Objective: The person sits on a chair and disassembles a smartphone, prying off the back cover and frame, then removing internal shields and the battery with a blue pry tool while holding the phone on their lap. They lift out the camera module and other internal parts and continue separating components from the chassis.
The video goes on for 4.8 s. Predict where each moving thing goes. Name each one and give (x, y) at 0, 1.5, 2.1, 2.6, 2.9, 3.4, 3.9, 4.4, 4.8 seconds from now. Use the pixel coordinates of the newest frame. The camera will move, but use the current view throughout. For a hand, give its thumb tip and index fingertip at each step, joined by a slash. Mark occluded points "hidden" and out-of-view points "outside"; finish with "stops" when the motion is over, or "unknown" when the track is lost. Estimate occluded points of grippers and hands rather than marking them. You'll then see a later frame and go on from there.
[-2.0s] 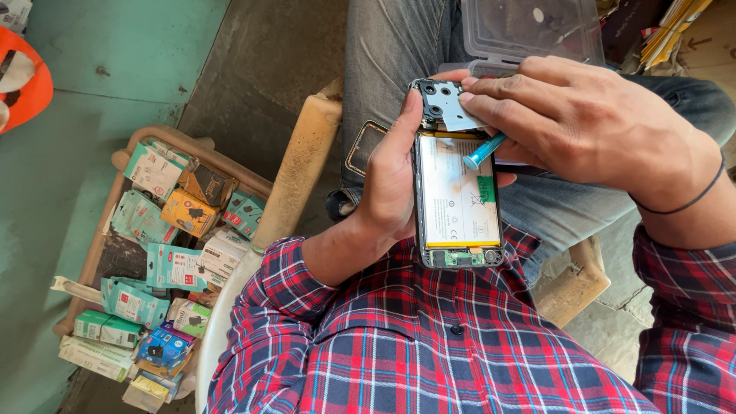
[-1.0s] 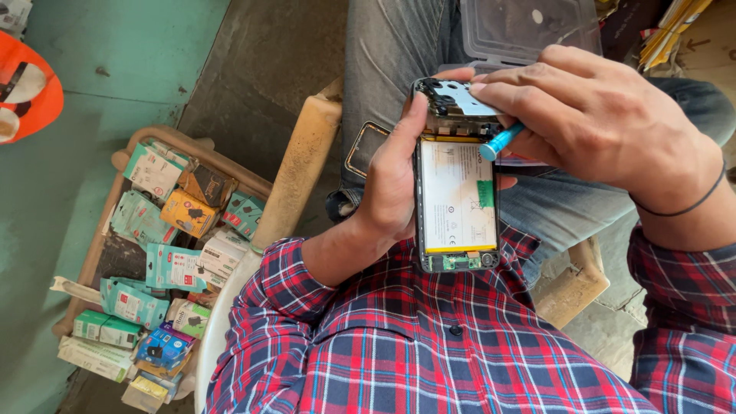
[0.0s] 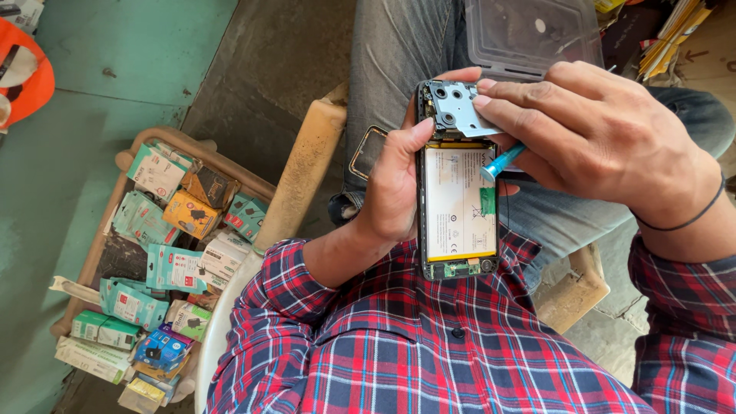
opened smartphone with battery: (458, 183) (455, 185) (455, 188) (455, 194) (454, 191) (449, 187) (441, 191) stops
blue screwdriver: (506, 159) (534, 152) (572, 135) (618, 91) (705, 70) (613, 231) (577, 210) (589, 215) (559, 240)
black and silver motherboard cover plate: (460, 109) (476, 102) (506, 80) (533, 49) (604, 49) (560, 231) (537, 213) (545, 210) (537, 217)
green phone motherboard: hidden (461, 124) (464, 125) (466, 128) (464, 122) (460, 116) (453, 125) (448, 134) (449, 133)
left hand: (423, 122)/(463, 89) (423, 128)/(469, 90) (423, 139)/(466, 90) (424, 140)/(475, 100) (422, 128)/(477, 95) (414, 120)/(472, 93) (406, 129)/(466, 96) (394, 143)/(468, 94) (398, 143)/(468, 95)
right hand: (514, 134)/(480, 94) (548, 113)/(509, 83) (564, 90)/(550, 75) (582, 70)/(580, 72) (639, 68)/(624, 80) (598, 235)/(590, 229) (554, 217)/(562, 221) (567, 215)/(577, 214) (555, 241)/(550, 227)

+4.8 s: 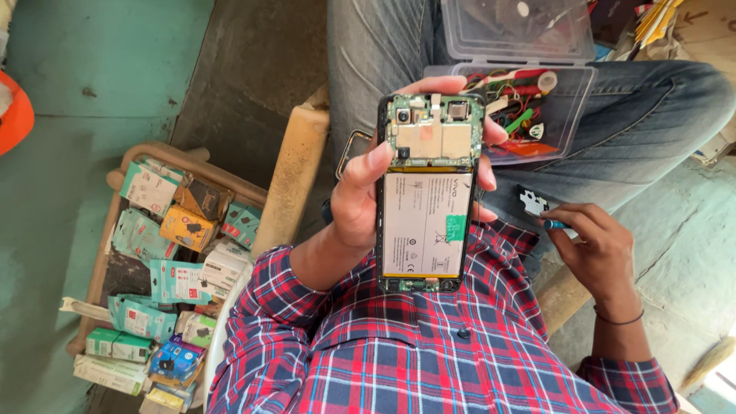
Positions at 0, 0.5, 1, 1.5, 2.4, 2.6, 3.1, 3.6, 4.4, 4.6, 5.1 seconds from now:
opened smartphone with battery: (429, 193) (432, 193) (438, 185) (433, 178) (432, 186) (432, 190) (434, 191) (432, 194) (443, 201) (447, 201) (451, 201)
blue screwdriver: (558, 224) (556, 228) (617, 261) (551, 309) (516, 261) (516, 250) (505, 250) (501, 236) (527, 165) (536, 155) (546, 148)
black and silver motherboard cover plate: (534, 204) (526, 214) (508, 211) stops
green phone motherboard: (435, 130) (435, 128) (439, 114) (427, 104) (431, 117) (434, 123) (436, 132) (435, 141) (453, 153) (457, 152) (462, 152)
left hand: (382, 145)/(452, 88) (385, 140)/(452, 83) (392, 130)/(448, 82) (382, 114)/(436, 80) (384, 132)/(447, 73) (387, 143)/(445, 87) (386, 159)/(451, 90) (386, 166)/(452, 94) (409, 167)/(469, 104) (414, 165)/(465, 103) (396, 154)/(466, 108)
right hand: (554, 226)/(549, 212) (546, 236)/(546, 218) (569, 237)/(584, 231) (485, 270)/(518, 259) (483, 232)/(490, 205) (496, 224)/(497, 194) (504, 224)/(490, 189) (509, 220)/(489, 177) (483, 183)/(512, 115) (479, 177)/(508, 110) (480, 179)/(517, 110)

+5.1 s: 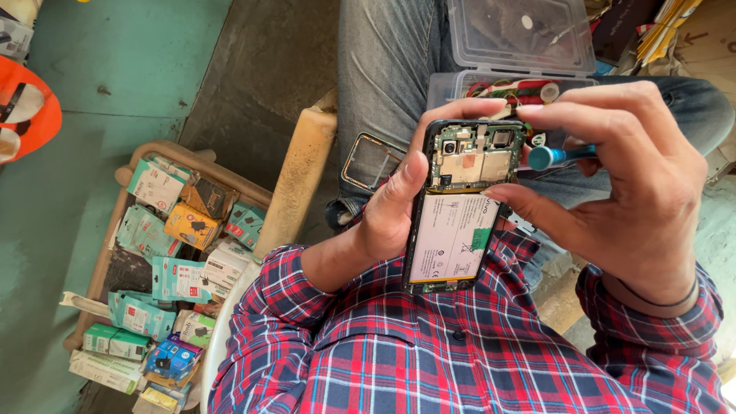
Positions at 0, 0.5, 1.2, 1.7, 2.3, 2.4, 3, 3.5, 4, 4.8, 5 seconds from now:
blue screwdriver: (560, 155) (567, 149) (572, 146) (546, 145) (558, 157) (560, 162) (572, 163) (587, 151) (562, 151) (572, 147) (585, 146)
green phone motherboard: (474, 156) (473, 159) (474, 161) (478, 165) (477, 168) (477, 169) (480, 179) (473, 184) (474, 183) stops
left hand: (409, 155)/(479, 113) (411, 161)/(482, 115) (437, 171)/(479, 112) (442, 171)/(479, 111) (409, 154)/(478, 111) (411, 151)/(480, 111) (436, 164)/(483, 113) (436, 175)/(482, 114) (435, 176)/(483, 113) (440, 175)/(485, 115) (443, 174)/(488, 111)
right hand: (491, 185)/(533, 116) (506, 169)/(530, 120) (505, 176)/(533, 128) (492, 191)/(528, 123) (492, 193)/(534, 136) (494, 194)/(532, 142) (504, 203)/(539, 140) (528, 152)/(550, 130) (528, 157)/(530, 122) (525, 151)/(533, 121) (530, 150)/(541, 116)

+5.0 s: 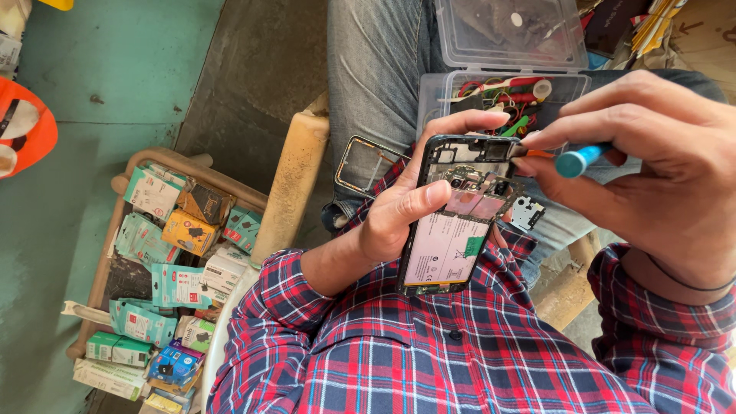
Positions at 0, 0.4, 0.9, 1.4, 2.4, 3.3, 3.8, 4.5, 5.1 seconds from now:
opened smartphone with battery: (455, 214) (463, 213) (463, 214) (466, 216) (473, 221) (469, 245) (470, 277) (466, 258) (478, 257)
blue screwdriver: (581, 160) (565, 179) (570, 173) (564, 175) (610, 216) (650, 308) (664, 320) (610, 216) (644, 194)
green phone motherboard: (475, 193) (483, 193) (486, 195) (488, 198) (497, 203) (490, 232) (489, 272) (487, 242) (502, 238)
left hand: (440, 188)/(485, 123) (449, 185)/(493, 129) (453, 189)/(496, 135) (459, 194)/(498, 137) (464, 199)/(508, 139) (443, 233)/(508, 173) (441, 272)/(515, 212) (448, 249)/(501, 184) (467, 243)/(515, 181)
right hand: (526, 162)/(537, 130) (555, 167)/(529, 136) (533, 160)/(535, 135) (552, 176)/(538, 143) (577, 176)/(567, 163) (592, 245)/(634, 237) (601, 250)/(648, 238) (530, 216)/(550, 187) (540, 207)/(567, 180)

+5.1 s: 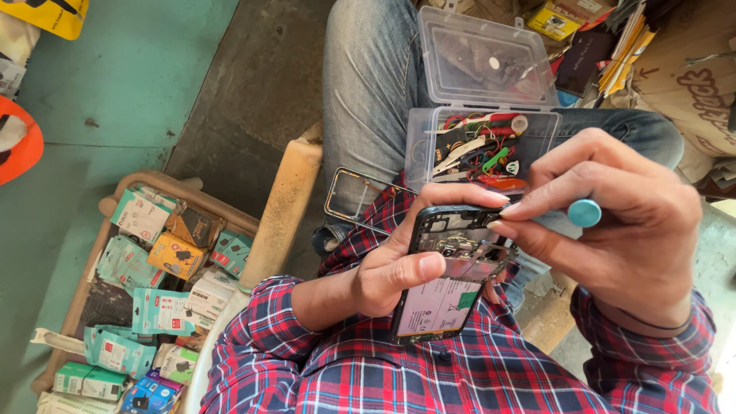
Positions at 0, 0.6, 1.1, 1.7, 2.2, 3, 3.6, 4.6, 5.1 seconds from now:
opened smartphone with battery: (447, 274) (451, 273) (447, 271) (445, 268) (446, 252) stops
blue screwdriver: (584, 214) (564, 268) (543, 277) (503, 272) (537, 254) (544, 361) (541, 364) (547, 351) (554, 343)
green phone motherboard: (468, 255) (473, 256) (469, 251) (462, 245) (462, 230) (458, 277) (459, 277) (462, 275) (465, 272)
left hand: (436, 260)/(479, 204) (441, 257)/(484, 201) (439, 254)/(480, 198) (435, 241)/(477, 189) (428, 233)/(470, 173) (394, 214)/(469, 170) (394, 216)/(469, 169) (396, 220)/(470, 171) (396, 219)/(472, 174)
right hand: (500, 227)/(520, 203) (532, 236)/(520, 204) (539, 248)/(512, 215) (542, 237)/(501, 212) (479, 258)/(516, 201) (506, 316)/(511, 305) (500, 304)/(513, 311) (504, 319)/(523, 298) (504, 299)/(531, 293)

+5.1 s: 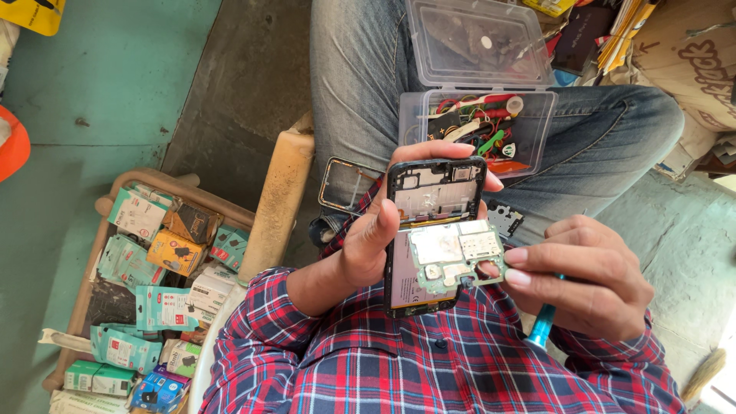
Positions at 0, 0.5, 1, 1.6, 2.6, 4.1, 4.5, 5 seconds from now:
opened smartphone with battery: (430, 236) (436, 240) (437, 244) (438, 249) (437, 250) (437, 249) (437, 249) (439, 255)
blue screwdriver: (544, 321) (564, 308) (546, 326) (531, 346) (514, 342) (512, 341) (512, 340) (543, 328)
green phone motherboard: (455, 254) (466, 240) (457, 255) (452, 266) (450, 267) (450, 264) (451, 264) (460, 258)
left hand: (380, 204)/(458, 155) (387, 205)/(466, 161) (384, 223)/(465, 172) (390, 240)/(469, 179) (422, 258)/(469, 183) (409, 255)/(472, 176) (408, 254)/(470, 178) (394, 243)/(471, 180)
right hand: (495, 280)/(521, 272) (506, 259)/(540, 254) (504, 290)/(522, 271) (505, 306)/(512, 290) (491, 288)/(508, 293) (489, 285)/(512, 292) (490, 285)/(509, 290) (491, 271)/(530, 263)

